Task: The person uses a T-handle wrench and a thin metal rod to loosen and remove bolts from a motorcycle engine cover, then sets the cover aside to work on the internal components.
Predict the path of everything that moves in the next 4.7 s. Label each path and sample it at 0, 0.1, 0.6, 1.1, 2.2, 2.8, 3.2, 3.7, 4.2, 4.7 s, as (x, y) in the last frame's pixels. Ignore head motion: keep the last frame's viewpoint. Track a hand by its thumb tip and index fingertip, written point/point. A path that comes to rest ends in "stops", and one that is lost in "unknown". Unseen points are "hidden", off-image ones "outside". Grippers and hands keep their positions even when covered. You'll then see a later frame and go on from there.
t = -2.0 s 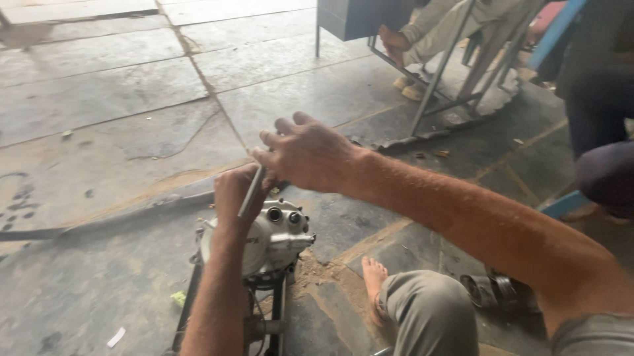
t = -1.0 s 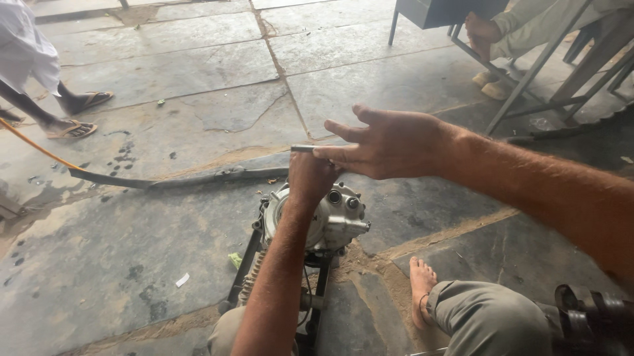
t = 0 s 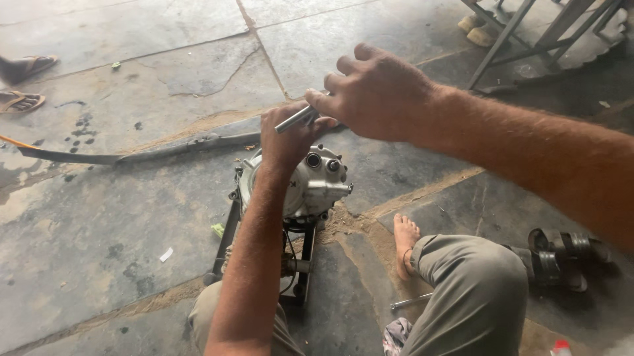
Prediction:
steel T-handle wrench: (311, 114) (318, 119) (310, 104) (320, 118) (322, 116) (328, 126) (324, 119) (283, 100) (275, 106) (273, 106)
left hand: (335, 118)/(319, 120) (336, 124)/(317, 128) (314, 112)/(312, 126) (337, 123)/(323, 130) (333, 123)/(322, 122) (326, 112)/(317, 130) (318, 117)/(321, 128) (295, 106)/(297, 114) (286, 118)/(289, 119) (283, 114)/(288, 123)
right hand: (329, 109)/(312, 89) (314, 97)/(313, 77) (354, 113)/(304, 123) (317, 104)/(292, 58) (334, 117)/(320, 96) (294, 96)/(327, 103) (297, 81)/(325, 101) (253, 67)/(291, 71) (242, 84)/(274, 85) (239, 89)/(270, 85)

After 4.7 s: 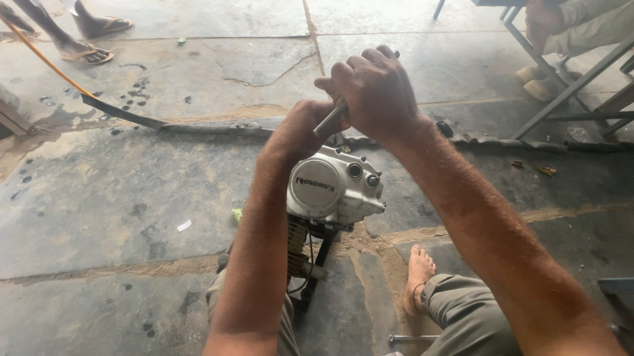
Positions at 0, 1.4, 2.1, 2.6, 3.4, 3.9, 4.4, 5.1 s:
steel T-handle wrench: (340, 109) (333, 106) (347, 119) (344, 116) (348, 117) (342, 117) (345, 113) (351, 116)
left hand: (346, 118)/(347, 128) (344, 112)/(339, 125) (361, 116)/(348, 130) (353, 115)/(341, 125) (346, 112)/(339, 126) (360, 124)/(344, 130) (354, 120)/(341, 127) (354, 114)/(340, 129)
right hand: (315, 86)/(343, 89) (343, 109)/(348, 74) (357, 125)/(358, 72) (380, 110)/(324, 106) (372, 111)/(320, 109) (380, 111)/(329, 98) (366, 98)/(329, 83) (380, 116)/(323, 116)

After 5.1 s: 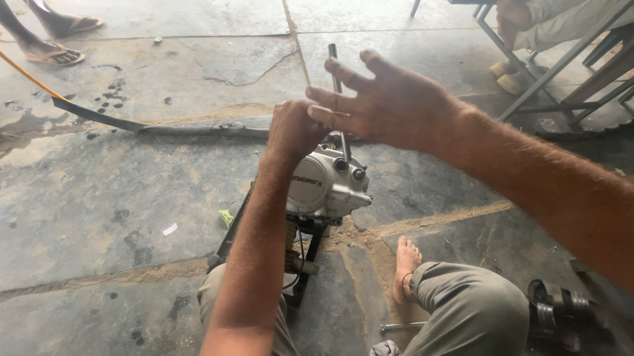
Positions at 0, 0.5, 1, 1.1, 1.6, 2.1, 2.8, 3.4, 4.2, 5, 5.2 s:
steel T-handle wrench: (335, 111) (332, 110) (330, 112) (326, 113) (326, 110) (319, 110) (328, 107) (324, 109) (332, 109) (331, 127) (321, 119)
left hand: (338, 110)/(325, 125) (341, 113)/(330, 123) (341, 116)/(330, 128) (342, 115)/(329, 128) (338, 115)/(327, 124) (341, 116)/(330, 120) (340, 121)/(327, 122) (343, 126)/(326, 123) (340, 124)/(325, 127) (327, 119)/(323, 133) (323, 118)/(322, 128)
right hand: (362, 109)/(308, 109) (364, 111)/(311, 100) (359, 108)/(300, 104) (366, 116)/(321, 105) (368, 119)/(311, 109) (354, 107)/(294, 103) (325, 102)/(311, 62) (340, 96)/(319, 74) (347, 92)/(331, 81) (296, 130)/(327, 126) (296, 97)/(318, 110)

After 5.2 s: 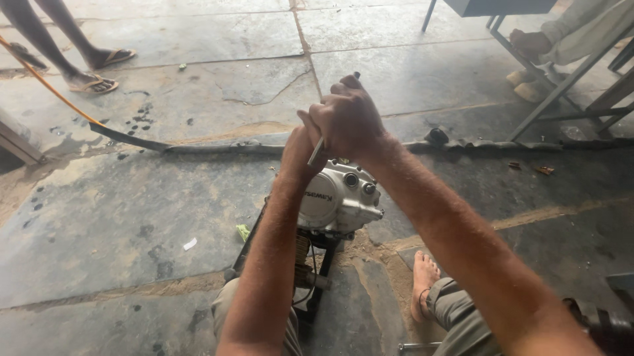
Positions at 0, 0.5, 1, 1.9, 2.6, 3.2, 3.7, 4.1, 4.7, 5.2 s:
steel T-handle wrench: (325, 133) (327, 123) (311, 124) (311, 138) (302, 130) (306, 173) (309, 187) (306, 175) (313, 185) (321, 195)
left hand: (327, 132)/(327, 142) (320, 124)/(320, 134) (307, 145)/(312, 147) (313, 158)/(313, 156) (309, 142)/(307, 138) (310, 203)/(304, 196) (310, 208)/(310, 195) (318, 201)/(318, 192) (329, 186)/(325, 193) (337, 194)/(334, 196)
right hand: (299, 114)/(321, 125) (295, 107)/(325, 108) (279, 115)/(313, 116) (288, 125)/(307, 124) (278, 107)/(297, 119) (274, 154)/(309, 165) (277, 172)/(313, 175) (292, 177)/(296, 166) (325, 191)/(298, 191) (328, 172)/(318, 163)

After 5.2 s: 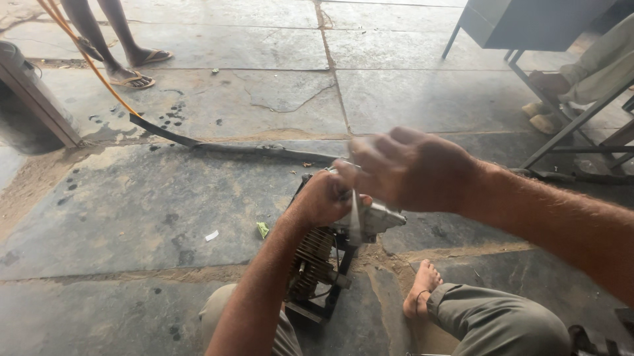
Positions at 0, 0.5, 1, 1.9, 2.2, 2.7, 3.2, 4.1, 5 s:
steel T-handle wrench: (353, 196) (349, 200) (355, 194) (347, 187) (346, 186) (339, 187) (349, 189) (345, 193) (347, 213)
left hand: (365, 198)/(362, 200) (361, 191)/(355, 199) (362, 200)/(352, 201) (358, 196)/(352, 199) (358, 192)/(348, 194) (352, 188)/(348, 193) (358, 194)/(351, 198) (354, 194)/(346, 194) (348, 204)/(346, 207)
right hand: (364, 174)/(356, 165) (368, 195)/(327, 197) (361, 196)/(351, 183) (351, 179)/(360, 116) (360, 183)/(329, 170) (366, 190)/(327, 195) (365, 178)/(353, 159) (338, 202)/(338, 191) (315, 196)/(334, 210)

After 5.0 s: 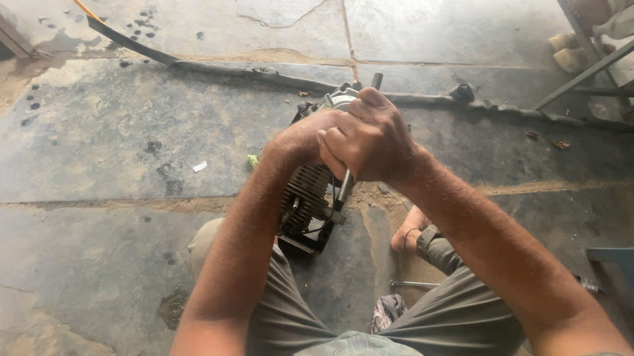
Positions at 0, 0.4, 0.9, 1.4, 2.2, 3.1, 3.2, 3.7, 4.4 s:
steel T-handle wrench: (355, 153) (353, 139) (406, 132) (368, 134) (352, 128) (349, 130) (348, 133) (358, 136) (416, 163)
left hand: (356, 143)/(353, 147) (360, 138)/(356, 138) (392, 150)/(389, 148) (355, 148)/(357, 143) (348, 145)/(351, 140) (359, 139)/(357, 142) (357, 139)/(355, 142) (362, 144)/(361, 147) (398, 182)/(392, 175)
right hand: (320, 130)/(342, 148) (323, 116)/(339, 133) (395, 99)/(437, 128) (354, 122)/(385, 131) (344, 102)/(364, 113) (315, 123)/(348, 119) (313, 127)/(345, 121) (327, 128)/(358, 124) (407, 143)/(432, 140)

